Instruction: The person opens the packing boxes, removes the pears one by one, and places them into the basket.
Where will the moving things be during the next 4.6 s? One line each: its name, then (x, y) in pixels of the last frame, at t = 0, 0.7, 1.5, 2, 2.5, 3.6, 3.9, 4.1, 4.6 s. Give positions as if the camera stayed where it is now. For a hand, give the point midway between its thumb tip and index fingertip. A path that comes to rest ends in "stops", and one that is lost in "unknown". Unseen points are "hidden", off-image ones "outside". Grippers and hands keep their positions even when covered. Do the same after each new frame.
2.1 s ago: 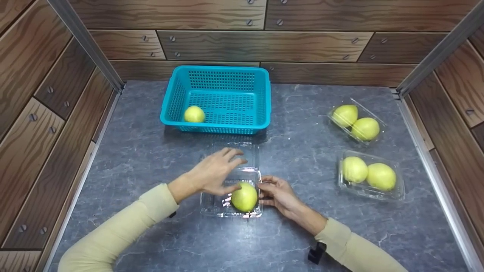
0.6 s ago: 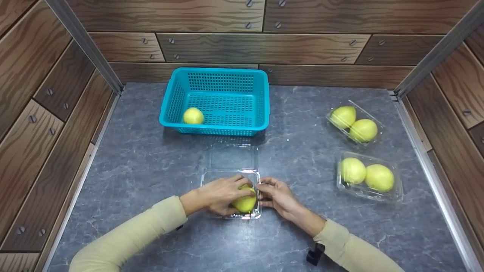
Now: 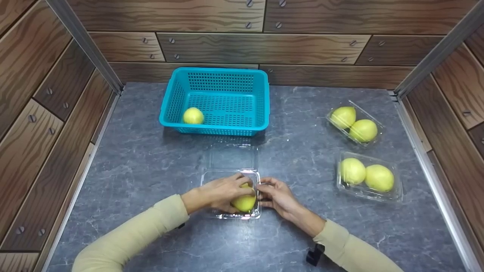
yellow-green pear: (244, 199) (243, 195) (237, 159) (232, 134) (225, 117) (215, 110) stops
left hand: (254, 205) (252, 202) (249, 170) (244, 145) (238, 124) (226, 114) (228, 115) stops

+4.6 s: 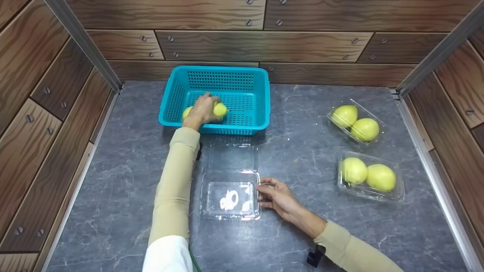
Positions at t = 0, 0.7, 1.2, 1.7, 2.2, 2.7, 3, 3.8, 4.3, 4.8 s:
clear plastic clamshell box: (231, 186) (231, 186) (231, 185) (231, 186) (231, 186) (231, 185) (231, 185) (229, 186) (227, 186) (220, 187)
left hand: (230, 115) (232, 110) (230, 110) (230, 133) (221, 157) (211, 174) (212, 180) (213, 184) (211, 184) (202, 185)
right hand: (263, 188) (263, 188) (264, 187) (264, 187) (264, 187) (264, 187) (265, 187) (263, 187) (260, 187) (253, 189)

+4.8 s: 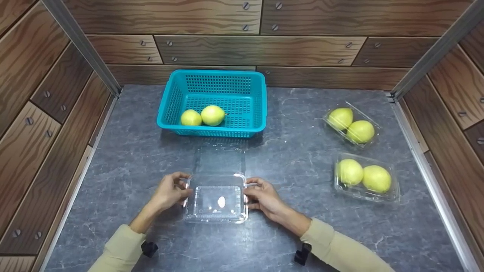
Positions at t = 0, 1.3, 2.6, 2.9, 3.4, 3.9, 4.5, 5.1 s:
clear plastic clamshell box: (218, 189) (188, 189) (157, 188) (152, 188) (147, 188) (149, 183) stops
left hand: (200, 187) (171, 188) (141, 186) (135, 186) (131, 187) (131, 181) (157, 166) (209, 165)
right hand: (250, 191) (221, 192) (189, 189) (184, 189) (179, 189) (182, 185) (202, 181) (244, 180)

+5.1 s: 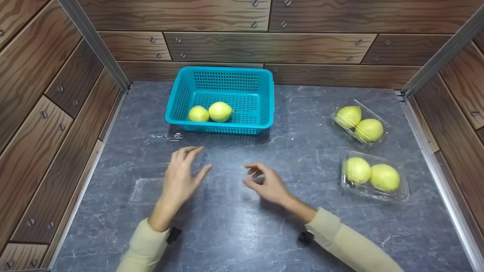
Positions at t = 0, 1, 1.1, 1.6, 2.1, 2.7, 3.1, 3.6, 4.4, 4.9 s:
clear plastic box with two pears: (374, 177) (374, 177) (374, 177) (374, 177) (373, 176) (372, 175) (365, 173) (358, 172) (338, 171) (325, 171)
left hand: (216, 160) (244, 135) (243, 133) (241, 131) stops
right hand: (251, 176) (324, 175) (331, 175) (355, 182) (369, 188) (367, 188) (361, 186) (357, 185) (337, 185) (326, 186)

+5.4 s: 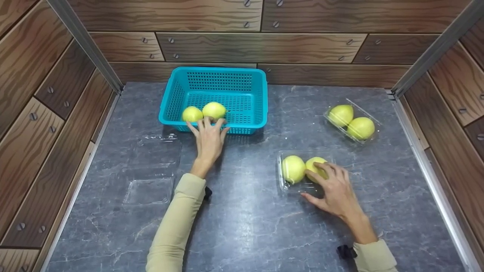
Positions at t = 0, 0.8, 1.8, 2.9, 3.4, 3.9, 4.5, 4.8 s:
clear plastic box with two pears: (306, 172) (289, 174) (268, 176) (268, 176) (268, 176) (267, 175) (266, 176) (263, 176)
left hand: (235, 129) (235, 129) (235, 129) (255, 161) (268, 183) (268, 185) (263, 183) (261, 181)
right hand: (309, 185) (291, 188) (270, 188) (286, 182) (289, 180) (290, 181) (289, 186) (288, 189)

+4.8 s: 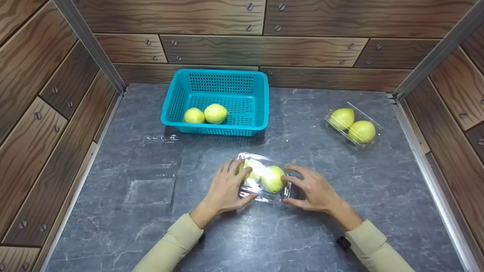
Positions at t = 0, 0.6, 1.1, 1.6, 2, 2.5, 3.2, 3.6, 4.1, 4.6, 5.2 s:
left hand: (261, 183) (255, 181) (252, 178) (238, 176) (233, 180) (237, 186) (242, 188) (245, 190) stops
right hand: (288, 192) (283, 196) (282, 194) (285, 192) (286, 194) (285, 196) (283, 198) (281, 200) (279, 201) stops

